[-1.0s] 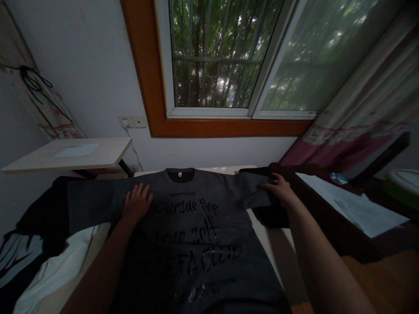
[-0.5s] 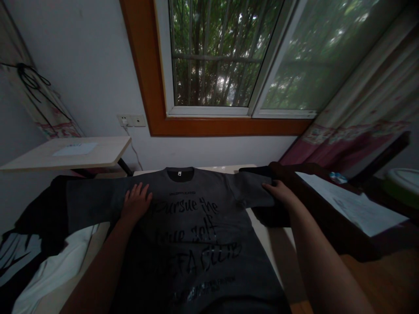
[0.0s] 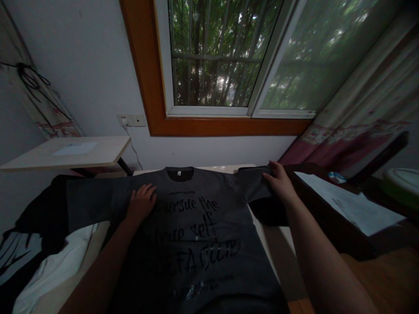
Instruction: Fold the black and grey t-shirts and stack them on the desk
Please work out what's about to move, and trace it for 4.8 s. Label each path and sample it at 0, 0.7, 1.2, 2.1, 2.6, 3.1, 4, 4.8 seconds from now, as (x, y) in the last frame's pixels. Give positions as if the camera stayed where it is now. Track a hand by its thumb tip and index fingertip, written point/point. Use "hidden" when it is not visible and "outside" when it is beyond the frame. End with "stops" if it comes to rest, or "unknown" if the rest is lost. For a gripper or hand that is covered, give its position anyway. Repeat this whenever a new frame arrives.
left hand: (155, 195)/(157, 188) (248, 229)/(245, 209) (221, 190)/(226, 191) (196, 185)/(191, 177) (199, 196)/(195, 185) (197, 199)/(195, 188) (193, 200)/(193, 191) (193, 204)/(195, 196)
right hand: (262, 174)/(269, 161) (260, 176)/(265, 164) (232, 187)/(226, 172) (237, 215)/(234, 205) (244, 215)/(244, 212) (241, 214)/(228, 200) (233, 222)/(232, 221) (207, 189)/(210, 179)

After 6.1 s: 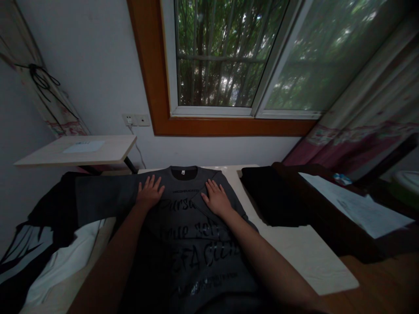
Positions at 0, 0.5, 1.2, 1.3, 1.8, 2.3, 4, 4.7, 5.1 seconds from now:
right hand: (203, 194)/(206, 183) (205, 195)/(207, 185) (213, 194)/(209, 189) (211, 197)/(205, 193) stops

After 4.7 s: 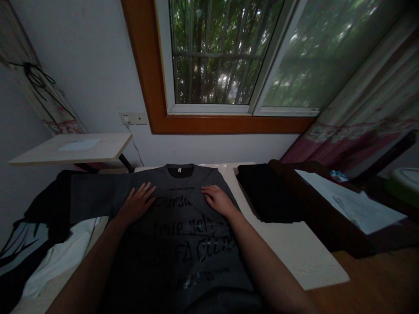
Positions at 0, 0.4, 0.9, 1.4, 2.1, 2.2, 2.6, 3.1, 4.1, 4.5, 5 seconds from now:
left hand: (154, 200)/(155, 188) (155, 194)/(154, 183) (155, 182)/(151, 175) (153, 181)/(149, 174) (145, 206)/(147, 195) (144, 213)/(149, 200) (130, 212)/(134, 205) (88, 222)/(67, 209) (125, 217)/(129, 201) (132, 216)/(133, 204) (122, 212)/(119, 201)

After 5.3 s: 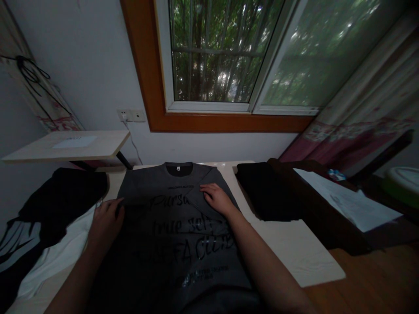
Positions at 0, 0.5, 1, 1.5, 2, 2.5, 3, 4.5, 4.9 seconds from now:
left hand: (122, 207)/(123, 198) (138, 193)/(142, 188) (152, 201)/(153, 192) (148, 198)/(148, 201) (154, 198)/(152, 201) (145, 197)/(142, 187) (137, 198)/(138, 189) (141, 201)/(147, 191) (116, 219)/(124, 204)

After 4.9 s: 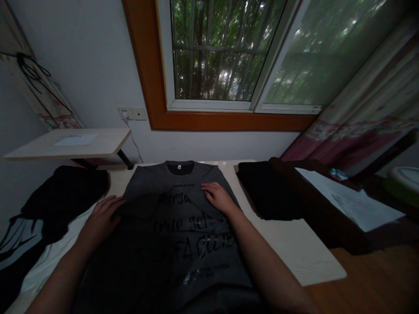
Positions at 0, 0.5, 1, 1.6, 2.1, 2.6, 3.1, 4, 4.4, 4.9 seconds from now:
left hand: (116, 217)/(125, 202) (112, 214)/(119, 200) (139, 194)/(141, 183) (145, 180)/(141, 173) (145, 180)/(140, 173) (146, 180)/(145, 172) (161, 172)/(160, 166) stops
right hand: (207, 194)/(200, 190) (207, 194)/(200, 190) (207, 193)/(200, 190) (207, 193)/(200, 190) (207, 189)/(205, 181) (207, 173)/(206, 168) (203, 171)/(203, 166) (195, 172)/(197, 166) (201, 171)/(202, 165) (197, 172)/(199, 166)

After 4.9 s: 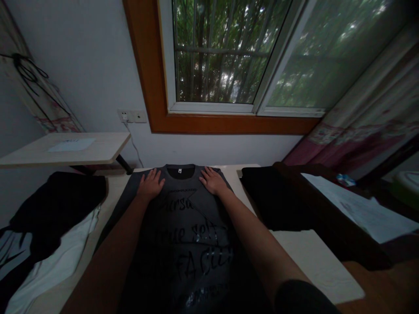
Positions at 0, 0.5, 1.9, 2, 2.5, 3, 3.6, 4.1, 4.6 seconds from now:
left hand: (163, 180)/(161, 172) (159, 186)/(158, 176) (153, 206)/(154, 194) (153, 205)/(154, 194) (153, 205)/(155, 194) (154, 205)/(154, 195) (153, 205)/(154, 195) (153, 204)/(153, 197) (146, 206)/(148, 199)
right hand: (200, 178)/(202, 171) (204, 181)/(204, 174) (219, 212)/(215, 200) (219, 211)/(214, 200) (220, 211)/(215, 201) (220, 211)/(215, 201) (220, 210)/(215, 202) (220, 210)/(216, 202) (230, 207)/(224, 201)

